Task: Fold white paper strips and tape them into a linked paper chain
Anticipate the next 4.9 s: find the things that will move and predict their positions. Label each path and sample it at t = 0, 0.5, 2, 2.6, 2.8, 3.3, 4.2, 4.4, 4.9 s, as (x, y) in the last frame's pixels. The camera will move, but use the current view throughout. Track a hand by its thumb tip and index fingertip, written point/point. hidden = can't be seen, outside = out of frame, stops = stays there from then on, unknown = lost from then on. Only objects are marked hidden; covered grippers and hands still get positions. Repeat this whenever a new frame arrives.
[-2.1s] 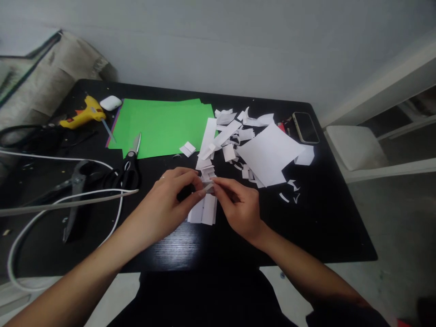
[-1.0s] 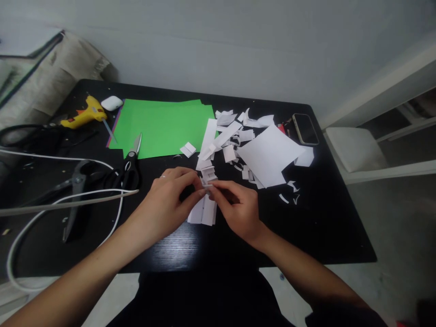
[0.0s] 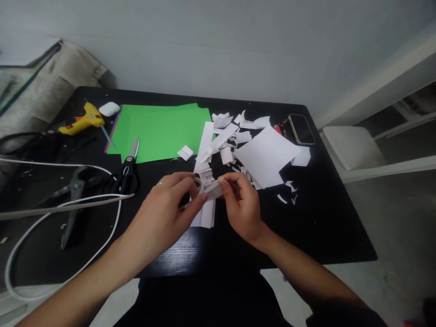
thin white tape roll: (196, 184) (192, 189) (185, 196) (184, 195) (184, 194) (182, 190) stops
left hand: (206, 194)/(195, 201) (205, 194)/(186, 215) (197, 193)/(185, 213) (197, 193)/(185, 214) (197, 194)/(185, 213) (195, 190)/(182, 209) (194, 191)/(183, 207) stops
right hand: (222, 182)/(220, 182) (226, 178)/(224, 179) (223, 174)/(225, 175) (217, 180)/(219, 178) (216, 181)/(219, 176) (218, 178)/(215, 180) (223, 173)/(218, 179) stops

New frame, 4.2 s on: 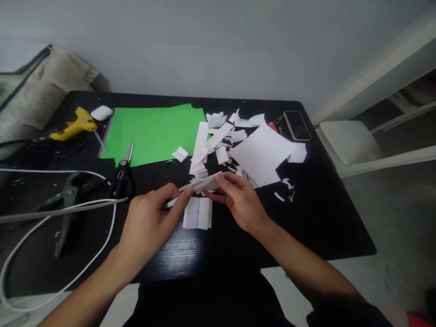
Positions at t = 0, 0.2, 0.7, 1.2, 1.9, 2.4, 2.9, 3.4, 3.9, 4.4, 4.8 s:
thin white tape roll: (177, 193) (178, 193) (179, 191) (180, 191) (181, 191) (181, 191) (183, 192) (186, 198) (182, 199) (176, 205) (175, 207)
short white paper strip: (207, 183) (208, 183) (208, 185) (209, 185) (210, 186) (210, 189) (215, 193) (211, 204) (209, 209) stops
left hand: (188, 193)/(178, 210) (188, 193)/(179, 210) (191, 193)/(180, 209) (190, 193)/(180, 210) (190, 196)/(181, 212) (190, 195)/(183, 211) (192, 197)/(188, 208) (193, 203)/(191, 209) (188, 203)/(186, 213) (189, 202)/(184, 217) (187, 203)/(180, 220)
right hand: (216, 174)/(213, 180) (216, 173)/(212, 178) (218, 172)/(213, 177) (218, 172)/(212, 178) (220, 173)/(215, 181) (217, 175)/(215, 180) (209, 188)/(213, 181) (203, 205)/(203, 197) (212, 200)/(201, 195) (209, 202)/(205, 198) (214, 204)/(206, 195)

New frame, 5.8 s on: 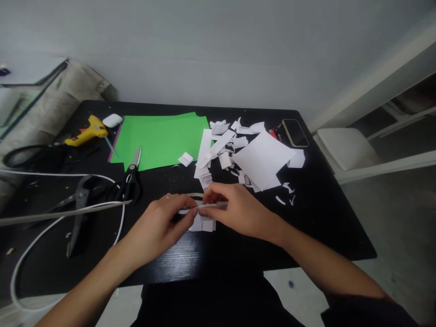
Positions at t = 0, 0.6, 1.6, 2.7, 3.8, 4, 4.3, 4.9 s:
thin white tape roll: (191, 201) (184, 192) (186, 188) (171, 179) stops
short white paper strip: (210, 207) (207, 206) (202, 200) (203, 192) (200, 198) (199, 197) (201, 196) (204, 191)
left hand: (196, 211)/(198, 213) (196, 204)/(194, 205) (187, 189)/(188, 194) (191, 181)/(189, 186) (201, 199)/(201, 199) (202, 195)/(201, 196) (204, 194)/(203, 192) (199, 186)/(197, 185)
right hand: (199, 212)/(204, 209) (202, 204)/(203, 213) (201, 207)/(194, 207) (202, 200)/(207, 186) (205, 197)/(205, 199) (207, 194)/(204, 195) (205, 192)/(205, 195) (209, 184)/(209, 190)

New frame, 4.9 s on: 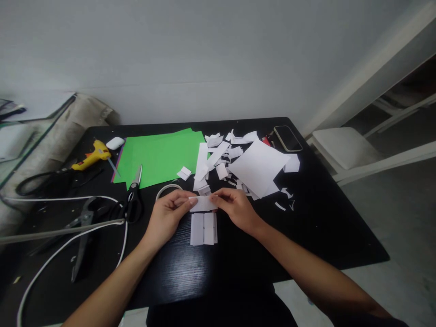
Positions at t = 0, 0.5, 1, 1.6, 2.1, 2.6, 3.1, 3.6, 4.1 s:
thin white tape roll: (170, 193) (173, 197) (181, 193) (190, 196) (191, 203) (183, 204) (195, 231) (196, 229) (197, 228)
short white paper strip: (203, 203) (212, 202) (215, 203) (208, 212) (211, 211) (214, 200) (211, 203) stops
left hand: (197, 199)/(197, 198) (177, 192)/(174, 195) (186, 201)/(182, 205) (196, 206)/(194, 206) (197, 205)/(198, 201) (192, 197)/(190, 201) (213, 204)/(208, 214) (211, 203)/(206, 210) (212, 201)/(207, 210)
right hand: (207, 196)/(208, 202) (210, 206)/(205, 189) (212, 192)/(214, 192) (204, 216)/(202, 215) (209, 205)/(209, 203) (214, 191)/(217, 189) (208, 200)/(214, 199) stops

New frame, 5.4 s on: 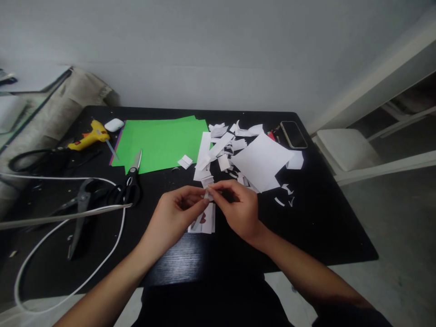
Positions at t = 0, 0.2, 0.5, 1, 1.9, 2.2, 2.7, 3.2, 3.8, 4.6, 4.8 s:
short white paper strip: (209, 195) (211, 195) (213, 193) (217, 193) (220, 193) (220, 194) (221, 194) (217, 198) (220, 197) (218, 201) (216, 196)
left hand: (212, 200)/(210, 196) (214, 205)/(210, 195) (213, 206)/(211, 194) (210, 206)/(204, 209) (207, 207)/(202, 216) (208, 205)/(202, 216) (209, 205)/(208, 203) (201, 203)/(199, 203) (201, 206)/(201, 206) (199, 207)/(197, 211) (194, 201)/(194, 200)
right hand: (210, 189)/(210, 190) (213, 188)/(212, 190) (218, 184)/(218, 184) (221, 180)/(225, 178) (222, 176)/(228, 173) (222, 176)/(229, 173) (224, 176)/(230, 172) (214, 188)/(218, 173) (212, 193)/(218, 190) (217, 191)/(210, 189) (206, 195)/(208, 181)

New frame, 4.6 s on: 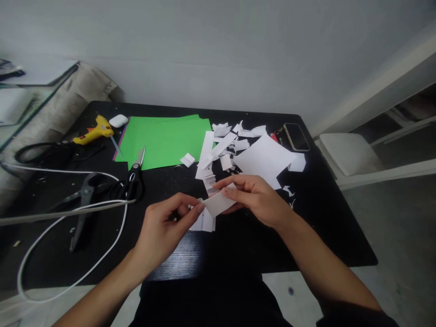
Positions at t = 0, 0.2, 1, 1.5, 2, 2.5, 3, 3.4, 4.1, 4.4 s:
short white paper strip: (221, 200) (219, 194) (224, 179) (228, 187) (225, 191) (225, 192) stops
black-handled scissors: (136, 174) (136, 174) (136, 170) (137, 169) (161, 192) (194, 224) (196, 223) (195, 221) stops
left hand: (201, 205)/(199, 209) (196, 199)/(196, 198) (137, 183)/(125, 177) (134, 185)/(123, 186) unknown
right hand: (220, 190)/(213, 188) (209, 193)/(211, 180) (215, 177)/(221, 177) (220, 185)/(223, 179) (216, 185)/(224, 183) (213, 185)/(223, 184) (215, 184)/(223, 186) (215, 186)/(218, 183) stops

